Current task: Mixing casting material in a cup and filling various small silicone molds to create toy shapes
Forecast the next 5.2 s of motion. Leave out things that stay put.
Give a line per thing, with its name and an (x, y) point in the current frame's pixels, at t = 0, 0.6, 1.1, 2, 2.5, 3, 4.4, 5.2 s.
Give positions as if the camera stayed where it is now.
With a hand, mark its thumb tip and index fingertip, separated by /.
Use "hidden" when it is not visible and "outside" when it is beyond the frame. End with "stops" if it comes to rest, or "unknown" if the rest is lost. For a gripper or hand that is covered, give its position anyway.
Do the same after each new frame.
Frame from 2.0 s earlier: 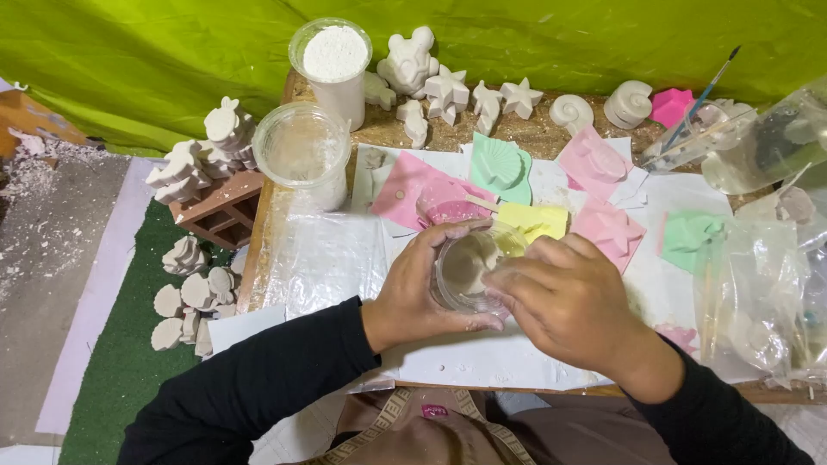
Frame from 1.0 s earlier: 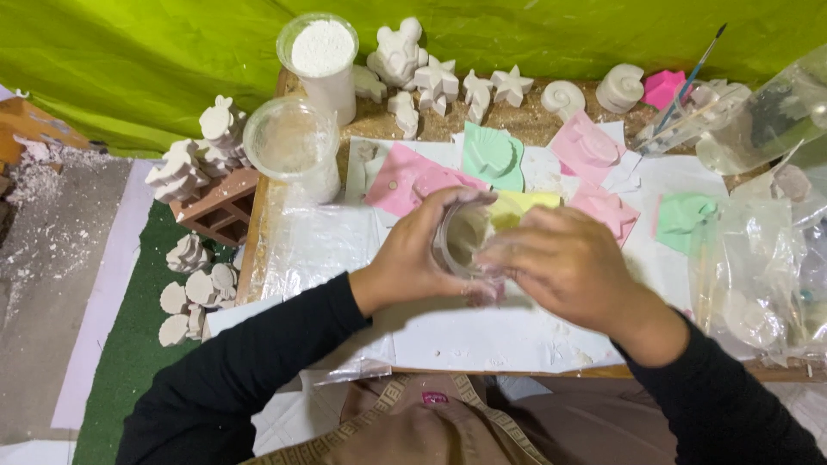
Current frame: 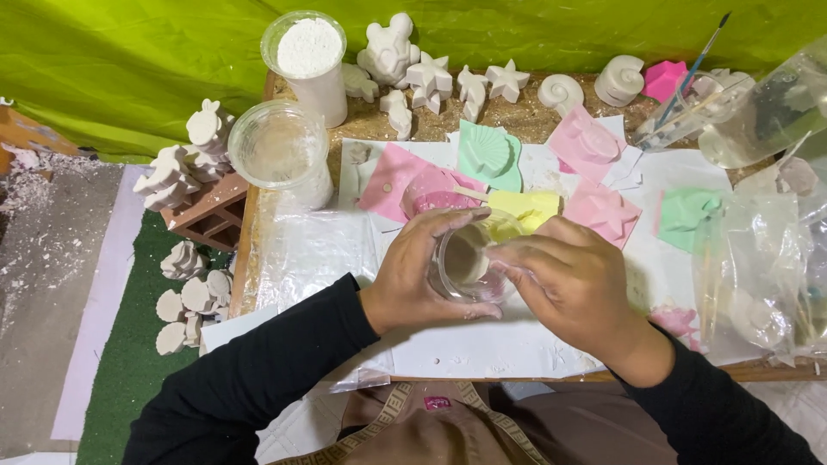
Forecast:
left hand: (505, 309)/(474, 214) (498, 305)/(465, 215) (501, 306)/(466, 215) (504, 308)/(466, 216) (499, 309)/(461, 218) (501, 310)/(467, 219) (495, 291)/(463, 217) (503, 296)/(472, 227)
right hand: (504, 262)/(494, 259) (491, 265)/(477, 269) (489, 267)/(479, 269) (492, 255)/(477, 256) (490, 260)/(472, 276) (492, 277)/(478, 287) (492, 279)/(476, 271) (499, 269)/(487, 261)

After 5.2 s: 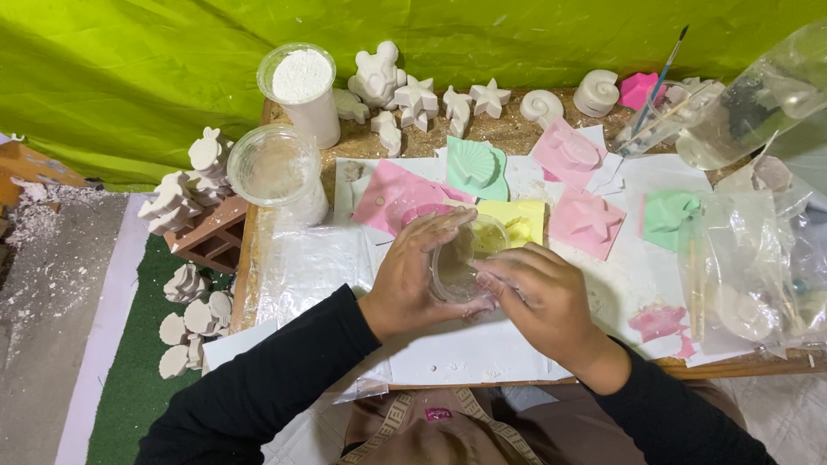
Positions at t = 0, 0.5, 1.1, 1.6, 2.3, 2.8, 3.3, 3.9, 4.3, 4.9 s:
clear plastic mixing cup: (468, 257) (468, 257) (482, 255) (468, 237) (459, 252) (432, 246) stops
clear plastic spoon: (476, 265) (485, 264) (507, 254) (502, 233) (472, 264) (449, 253) (445, 262) (440, 267) (453, 265) (452, 257)
left hand: (492, 299)/(458, 233) (492, 300)/(460, 232) (511, 298)/(479, 237) (493, 272)/(446, 202) (490, 296)/(452, 221) (462, 299)/(431, 207) (458, 309)/(431, 216) stops
right hand: (486, 273)/(474, 265) (496, 268)/(485, 260) (537, 255)/(523, 246) (548, 232)/(538, 224) (492, 262)/(480, 268) (453, 237)/(456, 244) (457, 258)/(459, 260) (449, 262)/(449, 265) (459, 258)/(460, 263) (467, 244)/(457, 246)

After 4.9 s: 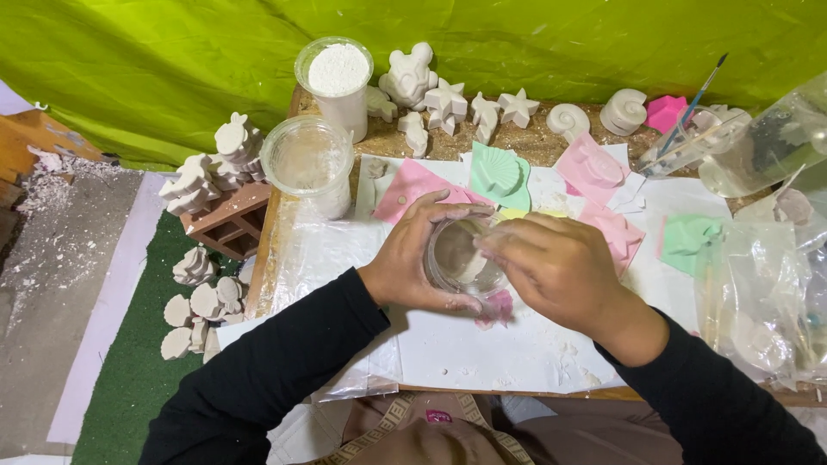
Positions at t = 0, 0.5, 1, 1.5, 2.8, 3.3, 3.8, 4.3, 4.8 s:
clear plastic mixing cup: (461, 254) (467, 261) (469, 264) (473, 265) (494, 267) (481, 242) (465, 228) (460, 222) (460, 220)
clear plastic spoon: (479, 261) (480, 267) (476, 280) (473, 282) (517, 270) (514, 241) (536, 225) (594, 241) (593, 242)
left hand: (478, 310)/(460, 216) (491, 315)/(474, 221) (493, 314)/(472, 228) (497, 318)/(478, 228) (517, 303)/(498, 242) (507, 280)/(466, 205) (500, 270)/(448, 192) (487, 267)/(440, 184) (486, 267)/(438, 184)
right hand: (496, 250)/(485, 251) (495, 265)/(495, 265) (488, 278)/(471, 277) (496, 286)/(481, 288) (544, 272)/(531, 264) (561, 246)/(551, 237) (598, 233)/(590, 225) (652, 249)/(644, 242) (639, 259)/(633, 247)

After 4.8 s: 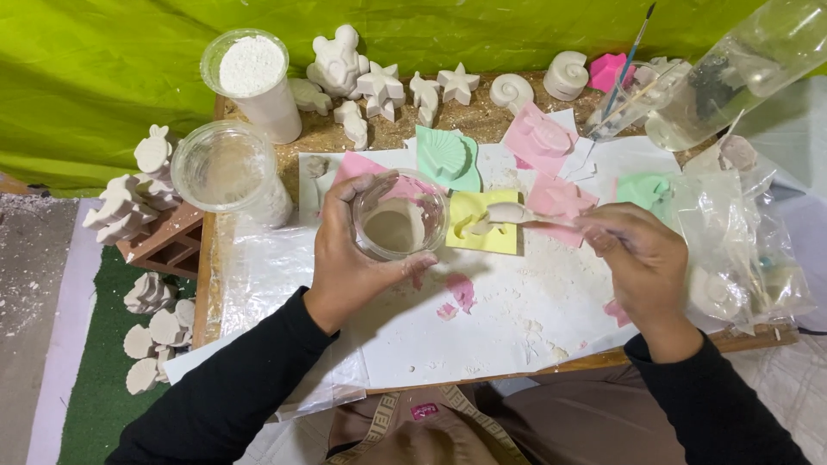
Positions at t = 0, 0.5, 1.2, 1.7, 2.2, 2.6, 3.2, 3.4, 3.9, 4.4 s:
clear plastic mixing cup: (398, 217) (398, 217) (429, 249) (450, 269) (437, 250) (414, 233) (396, 216) stops
clear plastic spoon: (543, 220) (518, 232) (545, 233) (473, 272) (479, 246) (480, 227) (538, 220) (536, 218) (532, 217) (528, 214)
left hand: (432, 263)/(369, 181) (432, 265)/(369, 182) (457, 305)/(420, 207) (479, 304)/(454, 244) (466, 290)/(422, 218) (450, 270)/(391, 192) (434, 258)/(369, 178) stops
right hand: (589, 231)/(581, 220) (568, 255)/(554, 249) (622, 245)/(616, 247) (486, 268)/(476, 263) (525, 245)/(516, 232) (543, 223)/(532, 214) (597, 220)/(591, 215) (588, 220)/(582, 214) (580, 233)/(568, 225) (576, 203)/(564, 197)

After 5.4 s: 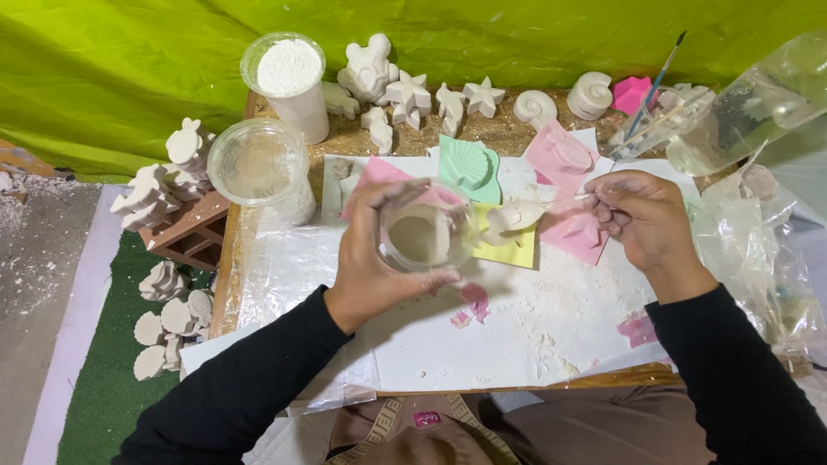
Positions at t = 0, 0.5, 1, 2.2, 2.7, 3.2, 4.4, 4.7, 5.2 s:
clear plastic mixing cup: (425, 230) (465, 290) (461, 286) (463, 271) (455, 248) (417, 212) (439, 238) (450, 249) (454, 246)
clear plastic spoon: (548, 207) (430, 146) (355, 156) (488, 269) (494, 245) (558, 228) (586, 220) (496, 262) (478, 250)
left hand: (457, 282)/(403, 186) (476, 345)/(442, 242) (470, 352)/(450, 238) (493, 307)/(464, 242) (481, 284)/(434, 206) (453, 255)/(375, 167) (471, 285)/(416, 193) (481, 294)/(434, 219) (478, 276)/(438, 203)
right hand: (597, 189)/(591, 186) (463, 130)/(460, 123) (390, 153)/(367, 146) (503, 269)/(493, 265) (546, 249)/(535, 241) (625, 237)/(617, 232) (648, 234)/(642, 227) (515, 279)/(511, 266) (510, 251)/(500, 241)

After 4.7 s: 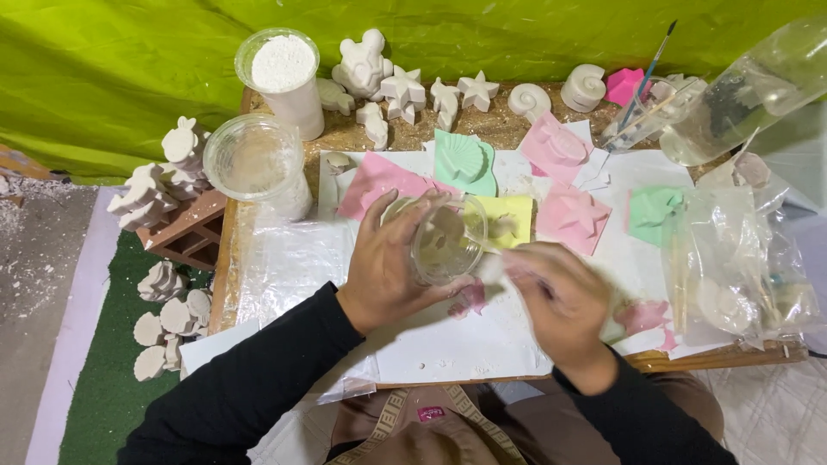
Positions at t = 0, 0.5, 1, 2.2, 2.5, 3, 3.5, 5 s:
clear plastic mixing cup: (446, 239) (449, 235) (417, 208) (415, 206) (415, 206) (418, 209) (428, 222) (408, 200)
clear plastic spoon: (491, 251) (474, 240) (522, 220) (546, 230) (545, 236) (548, 235) (565, 223) (545, 227)
left hand: (477, 283)/(429, 208) (474, 266)/(432, 193) (455, 244)/(379, 163) (449, 250)/(371, 160) (449, 251)/(373, 159) (450, 252)/(374, 162) (464, 262)/(402, 177) (447, 240)/(367, 152)
right hand: (510, 267)/(506, 254) (505, 241)/(496, 231) (587, 231)/(583, 218) (585, 246)/(577, 237) (589, 256)/(581, 247) (588, 255)/(584, 248) (637, 241)/(635, 231) (612, 235)/(606, 219)

